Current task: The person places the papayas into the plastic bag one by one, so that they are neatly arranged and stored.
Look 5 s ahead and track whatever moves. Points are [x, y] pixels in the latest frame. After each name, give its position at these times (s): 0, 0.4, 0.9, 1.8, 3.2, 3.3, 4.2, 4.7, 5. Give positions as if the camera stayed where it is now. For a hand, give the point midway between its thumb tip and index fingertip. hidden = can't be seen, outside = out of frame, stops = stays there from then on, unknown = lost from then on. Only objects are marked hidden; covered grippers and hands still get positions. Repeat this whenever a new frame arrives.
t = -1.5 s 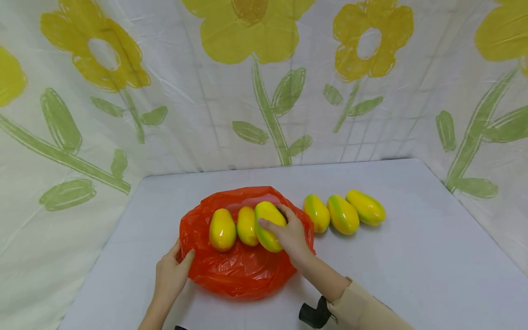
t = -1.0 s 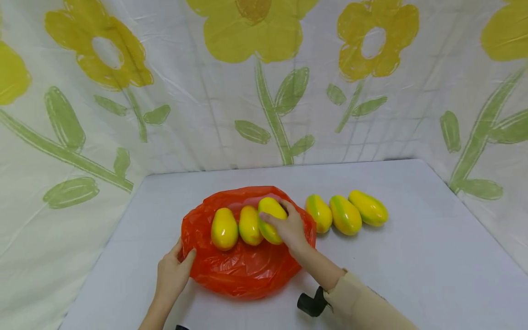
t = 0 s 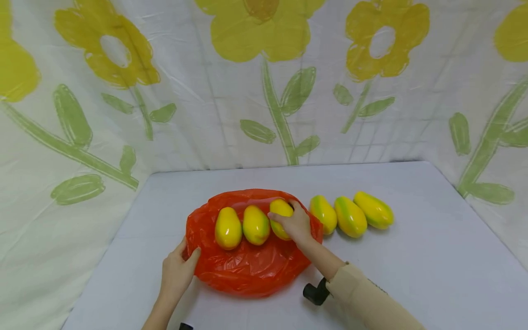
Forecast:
right hand: [277, 206] [277, 206] [276, 207] [277, 208] [297, 214] [303, 213] [350, 202] [378, 189] [382, 185]

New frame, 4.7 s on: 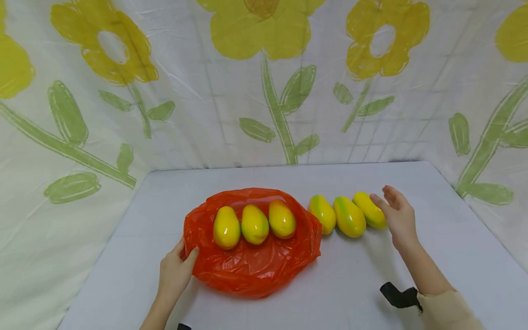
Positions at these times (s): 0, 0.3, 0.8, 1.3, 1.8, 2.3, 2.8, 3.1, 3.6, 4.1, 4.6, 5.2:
yellow-green papaya: [372, 210] [372, 210] [372, 210] [372, 210] [371, 211] [376, 212] [380, 213] [380, 211] [378, 208] [365, 209] [350, 215] [328, 222]

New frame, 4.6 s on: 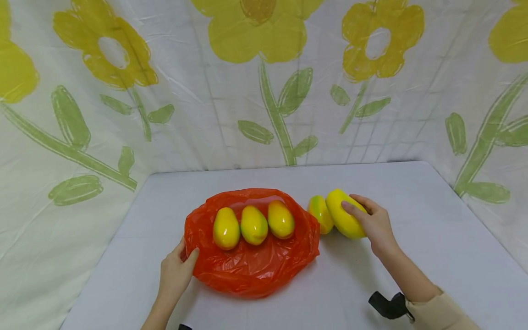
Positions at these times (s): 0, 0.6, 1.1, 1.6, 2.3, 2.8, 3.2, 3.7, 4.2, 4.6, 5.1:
yellow-green papaya: [346, 214] [324, 221] [277, 243] [244, 260] [235, 261] stops
right hand: [345, 198] [321, 206] [272, 226] [239, 241] [233, 241] [229, 244] [226, 252] [226, 249] [232, 249] [233, 250] [247, 233]

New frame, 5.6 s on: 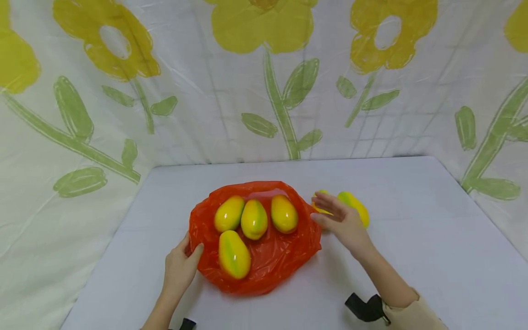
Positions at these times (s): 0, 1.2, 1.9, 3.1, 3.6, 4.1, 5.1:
yellow-green papaya: [354, 209] [354, 209] [351, 212] [356, 213] [359, 206] [351, 203] [328, 209]
right hand: [310, 205] [359, 195] [352, 198] [357, 200] [361, 193] [353, 188] [327, 194]

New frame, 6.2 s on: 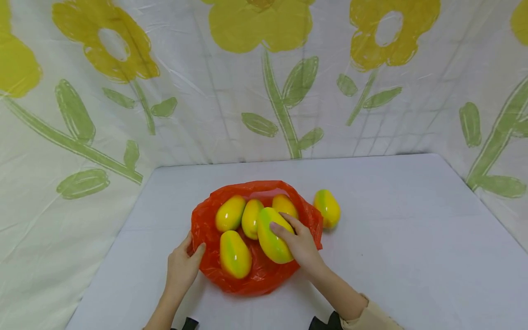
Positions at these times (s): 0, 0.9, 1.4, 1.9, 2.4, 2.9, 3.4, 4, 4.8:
yellow-green papaya: [276, 236] [262, 255] [261, 251] stops
right hand: [271, 218] [260, 236] [261, 233] [260, 234] [262, 236] [268, 234] [285, 230] [319, 205] [340, 193]

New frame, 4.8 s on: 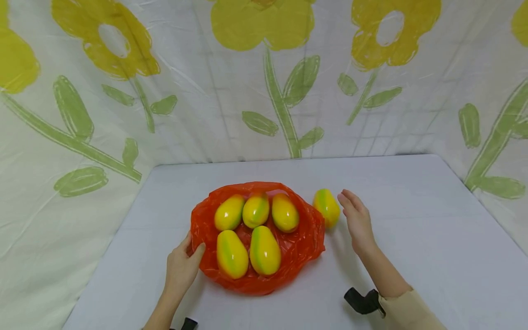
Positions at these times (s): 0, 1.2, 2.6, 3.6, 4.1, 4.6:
yellow-green papaya: [327, 208] [327, 208] [327, 208] [337, 205] [335, 204] [304, 214]
right hand: [340, 192] [332, 193] [327, 196] [342, 191] [341, 189] [303, 198]

